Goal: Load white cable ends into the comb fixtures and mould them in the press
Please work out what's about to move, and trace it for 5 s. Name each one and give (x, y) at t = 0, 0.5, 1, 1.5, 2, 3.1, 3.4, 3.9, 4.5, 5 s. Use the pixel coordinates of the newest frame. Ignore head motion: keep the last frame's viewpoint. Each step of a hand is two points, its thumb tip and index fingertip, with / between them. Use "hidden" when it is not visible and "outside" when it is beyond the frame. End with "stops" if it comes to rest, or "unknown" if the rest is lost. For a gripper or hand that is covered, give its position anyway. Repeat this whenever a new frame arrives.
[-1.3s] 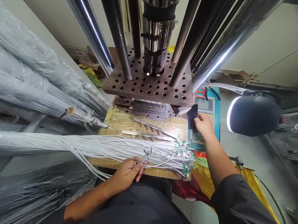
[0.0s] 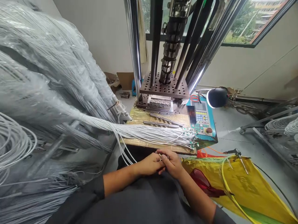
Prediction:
bunch of white cables with green ends: (151, 162) (143, 156) (134, 144) (145, 127) (150, 131) (152, 135) (153, 135) (148, 131) (149, 133) (150, 133)
left hand: (168, 162)/(161, 174) (156, 154)/(153, 161) (145, 138)/(144, 147) (152, 123)/(147, 130) (157, 128)/(159, 131) (160, 134)/(159, 137) (160, 133)/(160, 136) (156, 126)/(154, 133) (158, 131)/(154, 136) (158, 131)/(154, 135)
right hand: (162, 158)/(157, 153) (159, 153)/(157, 145) (159, 137)/(157, 133) (168, 127)/(166, 127) (166, 128)/(165, 126) (165, 133)/(164, 128) stops

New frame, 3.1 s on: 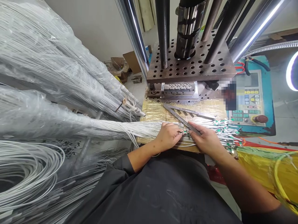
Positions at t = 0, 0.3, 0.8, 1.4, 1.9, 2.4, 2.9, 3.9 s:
bunch of white cables with green ends: (172, 134) (173, 133) (166, 131) (169, 132) stops
left hand: (184, 134)/(182, 135) (184, 132)/(183, 134) (176, 125)/(174, 133) (180, 129)/(175, 135) (180, 128)/(175, 133) (180, 129)/(175, 133) (180, 128)/(175, 132) (175, 124)/(171, 129)

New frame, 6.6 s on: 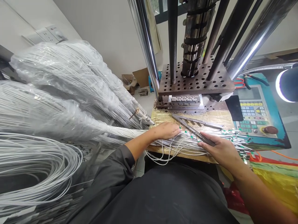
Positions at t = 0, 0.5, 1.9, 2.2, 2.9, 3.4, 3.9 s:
left hand: (182, 130)/(175, 134) (182, 131)/(176, 135) (180, 132)/(175, 134) (180, 133)/(175, 134) (181, 133)/(176, 134) (182, 133)/(177, 134) (183, 129)/(180, 120)

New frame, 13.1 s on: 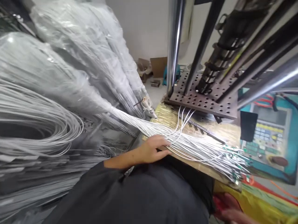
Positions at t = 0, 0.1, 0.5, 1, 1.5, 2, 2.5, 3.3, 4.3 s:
bunch of white cables with green ends: (182, 121) (184, 120) (182, 120) (169, 110) (167, 109) (173, 117) stops
bunch of white cables with green ends: hidden hidden hidden hidden hidden (186, 139) (189, 136) (196, 136) (217, 161)
left hand: (168, 151)/(170, 143) (185, 146)/(185, 133) (184, 133)/(181, 114) (167, 110)/(171, 103) (170, 117)/(172, 108) (187, 139)/(185, 139) (186, 136)/(186, 139) (202, 144)/(191, 142) (227, 174)/(212, 169)

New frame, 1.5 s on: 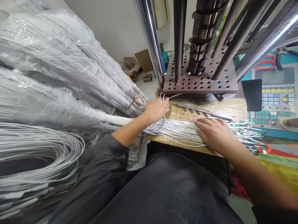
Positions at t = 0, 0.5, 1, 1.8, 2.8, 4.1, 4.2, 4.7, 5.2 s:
bunch of white cables with green ends: (163, 102) (172, 108) stops
metal comb fixture: (204, 112) (204, 112) (204, 112) (204, 112) (204, 112) (204, 112) (204, 112) (197, 110) (195, 109)
bunch of white cables with green ends: hidden (191, 127) (193, 124) (199, 122) (228, 144) (224, 153) (222, 151) (192, 134) (187, 131)
left hand: (169, 109)/(168, 100) (192, 127)/(190, 127) (190, 125)/(190, 127) (208, 130)/(196, 130) (242, 156)/(225, 153) (255, 156)/(232, 155) (248, 154)/(228, 154) (209, 131)/(202, 133) (205, 129)/(194, 127)
right hand: (198, 128)/(194, 123) (228, 142)/(229, 136) (245, 152)/(253, 148) (207, 161)/(203, 153) (272, 136)/(230, 115) (255, 159)/(232, 132) (255, 163)/(230, 133) (216, 113)/(212, 110) (212, 116)/(206, 111)

